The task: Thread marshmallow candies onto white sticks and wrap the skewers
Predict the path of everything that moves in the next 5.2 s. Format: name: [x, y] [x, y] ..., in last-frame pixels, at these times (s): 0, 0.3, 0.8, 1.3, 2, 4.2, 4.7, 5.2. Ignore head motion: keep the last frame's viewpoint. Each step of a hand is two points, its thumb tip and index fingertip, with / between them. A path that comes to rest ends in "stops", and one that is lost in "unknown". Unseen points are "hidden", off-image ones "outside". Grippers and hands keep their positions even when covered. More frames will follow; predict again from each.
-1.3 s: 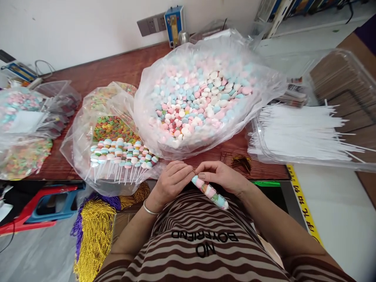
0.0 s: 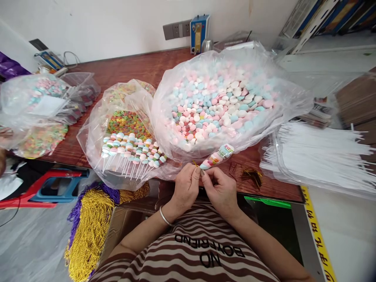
wrapped marshmallow skewer: [216, 157] [207, 154] [208, 158] [209, 154] [211, 159] hidden hidden hidden
gold twist tie: [199, 167] [192, 161] [201, 174] [202, 169] [198, 168] hidden hidden hidden
left hand: [199, 168]/[198, 181] [197, 161]/[196, 172] [206, 173]/[199, 180] [203, 168]/[201, 176] [197, 165]/[196, 166] unknown
right hand: [202, 172]/[203, 179] [204, 170]/[202, 173] [207, 174]/[208, 178] [204, 167]/[208, 163] [203, 169]/[202, 173] [243, 203]/[235, 198] [291, 95]/[297, 90] [338, 70]/[325, 84]

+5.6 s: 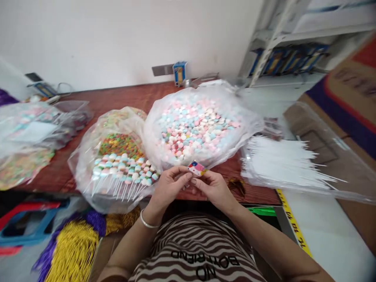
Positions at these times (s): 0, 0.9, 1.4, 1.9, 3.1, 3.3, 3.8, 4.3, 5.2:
clear printed candy wrapper: [197, 168] [158, 186] [147, 187] [145, 192] [124, 184] [138, 178] [142, 177] [142, 178] [147, 176]
marshmallow skewer on white stick: hidden hidden hidden hidden [154, 177] [165, 179] [168, 181] [167, 185] [177, 179]
left hand: [189, 173]/[192, 172] [157, 185]/[158, 184] [146, 185]/[148, 185] [142, 187]/[142, 187] [112, 179]/[117, 188] [127, 171]/[132, 179] [135, 169]/[138, 176] [138, 173]/[139, 176] [145, 171]/[147, 175]
right hand: [192, 179]/[192, 178] [160, 183]/[163, 180] [149, 188]/[153, 186] [151, 188]/[157, 196] [164, 187]/[161, 186] [177, 188]/[172, 187] [183, 190]/[177, 185] [185, 192]/[181, 191] [191, 187]/[189, 190]

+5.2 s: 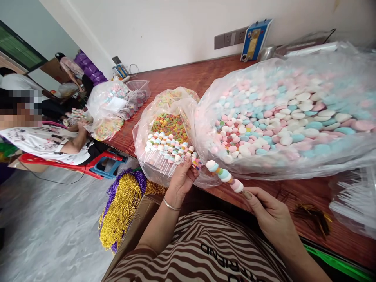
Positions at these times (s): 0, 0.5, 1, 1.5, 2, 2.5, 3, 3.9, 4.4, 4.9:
clear printed candy wrapper: [193, 162] [194, 162] [197, 162] [201, 162] [202, 162] [201, 165] [203, 164] [200, 159] [189, 159] [192, 158]
marshmallow skewer on white stick: [225, 176] [222, 178] [220, 178] [221, 177] [219, 176] [219, 179] [218, 179] [216, 175] [205, 176] [206, 176]
left hand: [192, 157]/[192, 161] [194, 160]/[194, 164] [199, 161]/[197, 165] [205, 162]/[202, 166] [205, 163]/[203, 162] [209, 165]/[210, 164] [208, 162]/[213, 164] [187, 157]/[200, 158] [186, 149]/[193, 150] [190, 149]/[198, 153]
right hand: [244, 193]/[238, 195] [242, 194]/[235, 197] [243, 199]/[238, 196] [237, 195]/[235, 197] [235, 191]/[232, 202] [236, 194]/[232, 197] [233, 190]/[230, 202] [228, 190]/[225, 192] [218, 191]/[214, 194] [218, 192]/[213, 188]

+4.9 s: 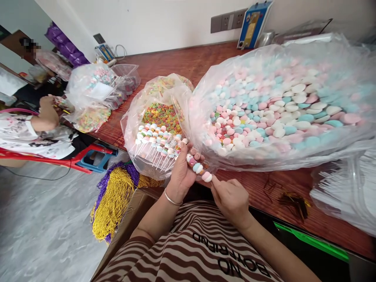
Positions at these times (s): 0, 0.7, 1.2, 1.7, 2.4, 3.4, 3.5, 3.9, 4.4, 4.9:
clear printed candy wrapper: [185, 150] [185, 149] [193, 152] [191, 149] [196, 148] [195, 148] [196, 148] [196, 145] [198, 148] [198, 144]
marshmallow skewer on white stick: [199, 168] [200, 168] [203, 169] [207, 166] [209, 165] [210, 165] stops
left hand: [184, 142]/[192, 145] [182, 142]/[194, 146] [195, 144]/[199, 149] [195, 145]/[202, 148] [201, 147]/[206, 149] [197, 144]/[207, 147] [194, 142]/[209, 147] [200, 145]/[201, 150] [207, 153]/[204, 156] [208, 156]/[214, 156]
right hand: [211, 185]/[206, 180] [211, 181]/[210, 186] [214, 183]/[210, 178] [219, 182]/[216, 182] [220, 183]/[215, 180] [221, 177]/[217, 184] [221, 180]/[215, 187] [222, 181]/[216, 181] [226, 181]/[220, 178] [223, 178]/[217, 185]

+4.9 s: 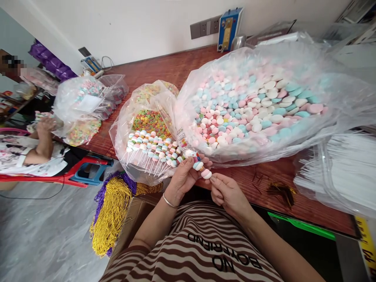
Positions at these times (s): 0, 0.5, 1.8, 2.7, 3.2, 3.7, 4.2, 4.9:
clear printed candy wrapper: [184, 146] [179, 156] [183, 150] [179, 139] [180, 142] [189, 140] [178, 145] [175, 143]
marshmallow skewer on white stick: [200, 167] [195, 169] [197, 167] [195, 159] [194, 162] [196, 169] [190, 164] [190, 165]
left hand: [194, 157]/[201, 156] [180, 141]/[184, 140] [181, 143]/[190, 147] [184, 146]/[187, 141] [185, 149]/[191, 153] [194, 155]/[196, 155] [180, 151]/[188, 152] [177, 140]/[182, 139]
right hand: [210, 176]/[206, 184] [207, 178]/[206, 184] [206, 175]/[204, 185] [205, 173]/[202, 173] [203, 174]/[201, 182] [205, 166]/[203, 163] [203, 184]/[201, 191] [203, 184]/[197, 185]

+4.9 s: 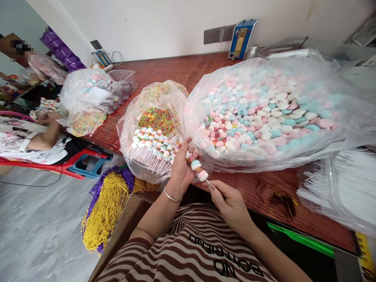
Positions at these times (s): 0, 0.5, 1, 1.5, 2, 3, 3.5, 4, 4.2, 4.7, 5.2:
clear printed candy wrapper: [184, 143] [180, 139] [184, 134] [200, 133] [189, 133] [186, 127] [187, 125] [183, 128] [185, 134] [180, 133] [184, 138]
marshmallow skewer on white stick: [197, 166] [197, 166] [203, 163] [220, 161] [216, 154] [203, 150] [207, 148] [204, 148] [205, 148] [206, 151] [203, 154]
left hand: [187, 139]/[191, 139] [182, 140]/[194, 141] [189, 142]/[200, 144] [209, 139]/[208, 140] [203, 132]/[201, 136] [195, 133]/[201, 138] [203, 134]/[205, 138] [191, 133]/[192, 138] [193, 135]/[193, 143] [194, 141]/[189, 148] [191, 130]/[198, 131]
right hand: [209, 186]/[202, 186] [211, 182]/[210, 194] [216, 183]/[210, 182] [237, 180]/[228, 187] [231, 175]/[225, 168] [215, 165]/[209, 168] [217, 162]/[211, 163] [214, 161]/[209, 164] [215, 163]/[211, 160] [218, 161]/[213, 171] [215, 163]/[211, 172]

